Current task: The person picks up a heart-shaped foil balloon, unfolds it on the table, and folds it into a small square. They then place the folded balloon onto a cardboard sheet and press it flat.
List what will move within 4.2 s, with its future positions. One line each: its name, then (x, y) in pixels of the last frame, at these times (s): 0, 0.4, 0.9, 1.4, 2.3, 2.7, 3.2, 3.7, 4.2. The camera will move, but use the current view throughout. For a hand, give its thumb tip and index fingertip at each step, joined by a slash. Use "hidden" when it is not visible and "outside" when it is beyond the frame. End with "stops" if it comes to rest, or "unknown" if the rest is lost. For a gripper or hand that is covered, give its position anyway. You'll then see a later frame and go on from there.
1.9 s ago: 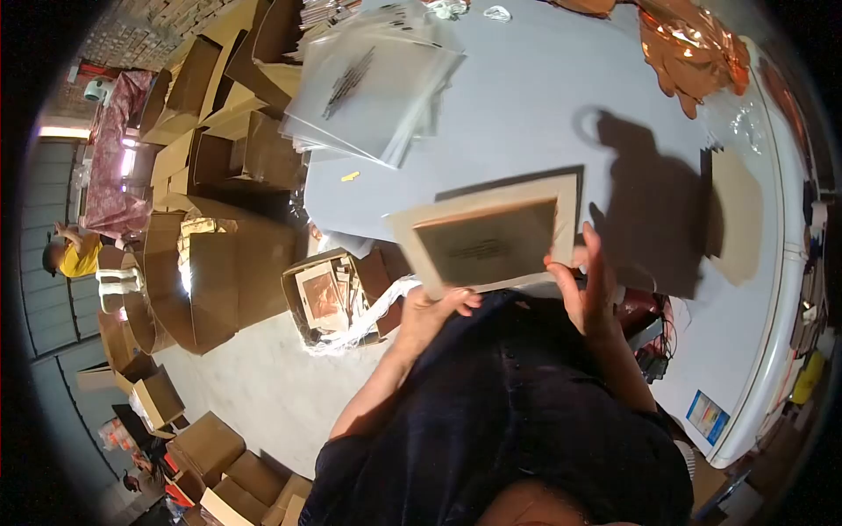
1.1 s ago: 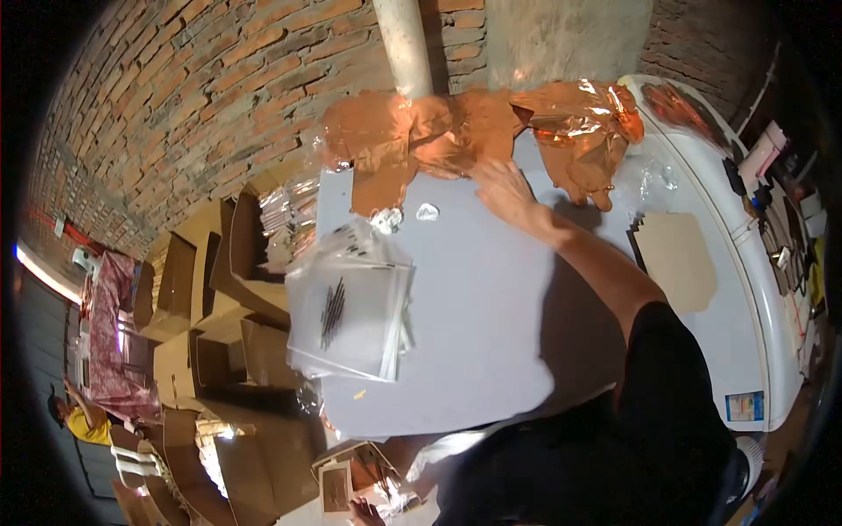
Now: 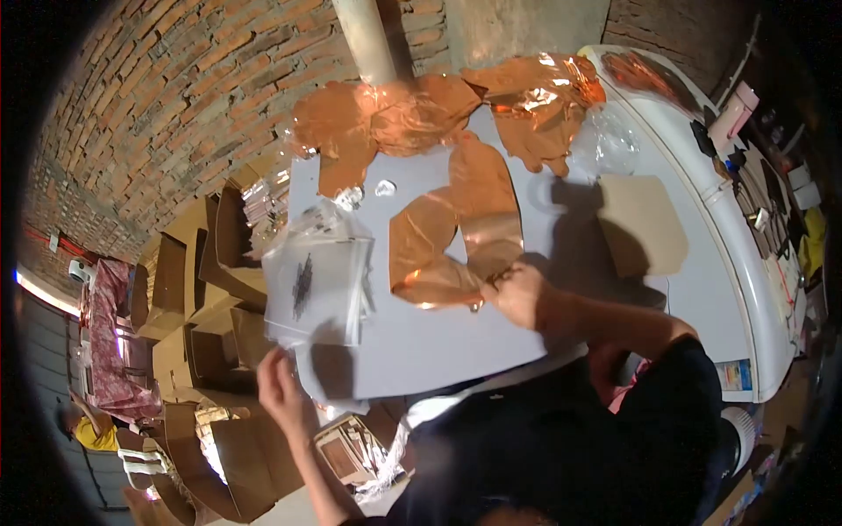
copper letter A foil balloon: (468, 218) (485, 256) (492, 255) (500, 253) (492, 248) (493, 242) (473, 255) stops
left hand: (282, 361)/(279, 348) (460, 323)/(450, 282) (426, 286)/(419, 272) (438, 281)/(431, 271) (493, 315)/(482, 273) (497, 310)/(474, 261) (406, 353)/(413, 356) (219, 352)/(214, 356) (326, 208)/(326, 196)
right hand: (501, 298)/(493, 286) (498, 369)/(501, 332) (507, 315)/(530, 265) (512, 314)/(541, 267) (562, 324)/(568, 294) (577, 380)/(574, 382) (436, 324)/(420, 315) (378, 172)/(368, 167) (365, 165)/(364, 163)

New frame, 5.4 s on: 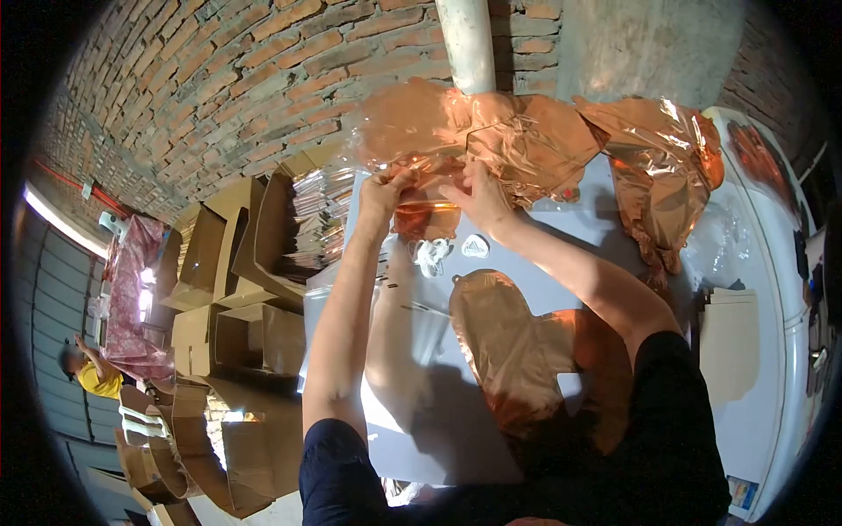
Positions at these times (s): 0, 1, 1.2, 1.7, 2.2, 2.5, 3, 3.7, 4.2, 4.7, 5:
copper shaped foil balloon: (424, 160) (419, 160) (421, 159) (419, 162) (419, 161) (416, 162) (415, 149) (227, 109) (192, 231) (518, 158) (658, 275)
left hand: (407, 171)/(411, 172) (404, 181)/(409, 179) (405, 182)/(409, 177) (407, 173)/(397, 165) (409, 165)/(406, 162) (393, 149)/(403, 155) (388, 124)/(396, 133) (90, 131)/(104, 95) (58, 187)/(84, 146) unknown
right hand: (440, 190)/(463, 172) (433, 175)/(434, 172) (432, 165)/(438, 172) (428, 159)/(434, 158) (419, 141)/(430, 141) (424, 177)/(428, 153) (427, 192)/(433, 185) (415, 181)/(416, 155) (419, 89)/(429, 110) (427, 294)/(411, 285) (592, 338)/(533, 354)

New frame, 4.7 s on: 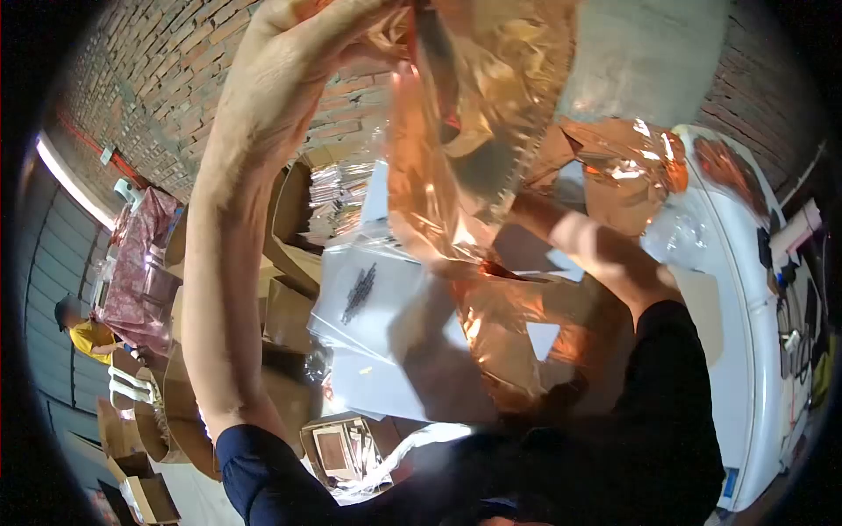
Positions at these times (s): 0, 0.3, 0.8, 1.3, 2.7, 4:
copper shaped foil balloon: (474, 118) (576, 203) (538, 353) (551, 354) (557, 348) (558, 345)
left hand: outside outside (475, 396)/(491, 378) (482, 439)/(489, 412) (503, 428)/(495, 415) (492, 428)/(496, 417)
right hand: (433, 202)/(420, 216) (540, 255)/(500, 272) (581, 239)/(583, 241) (545, 256)/(540, 246) (541, 254)/(543, 245) (530, 413)/(530, 379)

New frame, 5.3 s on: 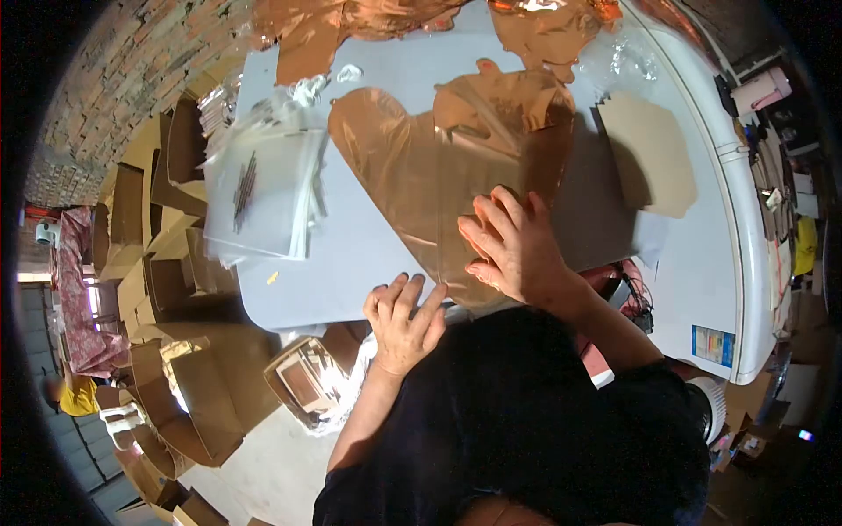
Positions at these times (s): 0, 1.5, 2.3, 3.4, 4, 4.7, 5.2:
copper shaped foil balloon: (497, 178) (512, 177) (515, 174) (640, 410) stops
copper shaped foil balloon with long tab: (546, 29) (546, 29) (546, 29) outside (529, 59) (622, 140) (553, 137)
left hand: (439, 311)/(442, 288) (495, 271)/(487, 207) (494, 270)/(488, 214) (479, 248)/(445, 178) (375, 33)/(444, 32) outside/(487, 7) outside

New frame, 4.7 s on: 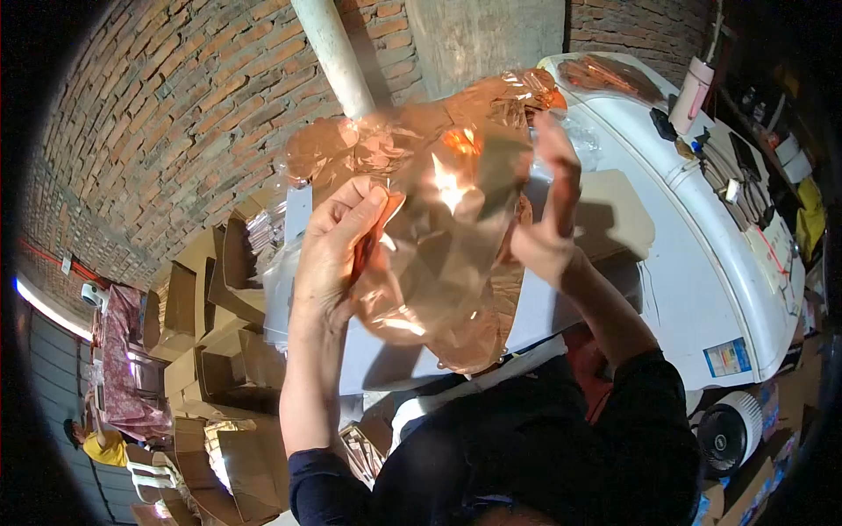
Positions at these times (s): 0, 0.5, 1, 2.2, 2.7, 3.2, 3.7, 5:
copper shaped foil balloon with long tab: (441, 230) (430, 236) (409, 254) (428, 308) (477, 278) (471, 278) (412, 117) (368, 322)
left hand: (372, 184)/(382, 195) (331, 190)/(336, 172) (316, 196)/(327, 206) (343, 327)/(347, 336) (419, 306)/(422, 321) (401, 308)/(408, 321) (340, 179)/(339, 163) (276, 302)/(271, 299)
right hand: (473, 209)/(510, 145) (448, 170)/(452, 147) (443, 192)/(443, 186) (508, 199)/(514, 213) (486, 164)/(488, 164) (478, 165)/(483, 164) (487, 80)/(490, 77) (457, 268)/(447, 260)

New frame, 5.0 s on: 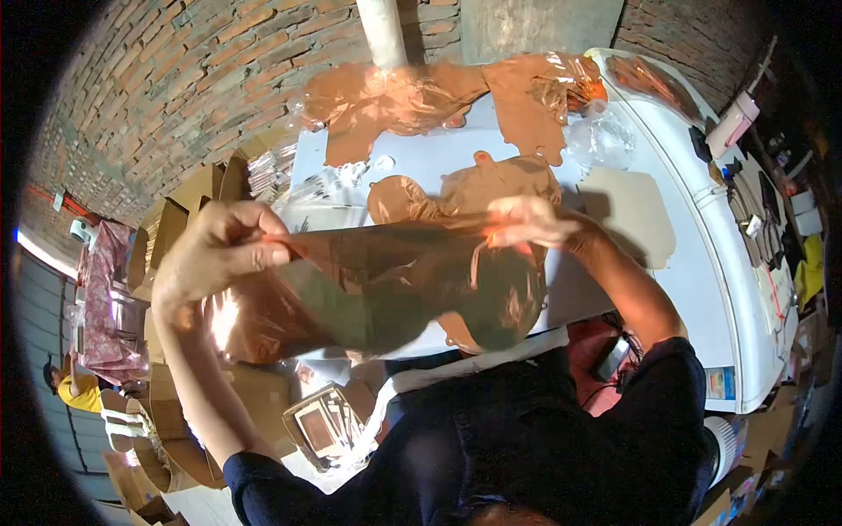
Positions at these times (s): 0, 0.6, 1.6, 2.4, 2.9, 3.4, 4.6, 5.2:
copper shaped foil balloon with long tab: (382, 287) (497, 243) (482, 263) (480, 262) (483, 259) (483, 252) (485, 257) (490, 258)
left hand: (288, 256)/(279, 251) (457, 338)/(461, 346) (463, 351)/(468, 364) (455, 344)/(468, 364) (455, 350)/(465, 367) (461, 320)/(459, 288) stops
right hand: (491, 242)/(477, 231) (477, 150)/(480, 151) (461, 170)/(466, 169) (464, 167)/(469, 166) (462, 167)/(466, 164) (459, 166)/(469, 170) (466, 236)/(459, 214) (463, 270)/(453, 234)

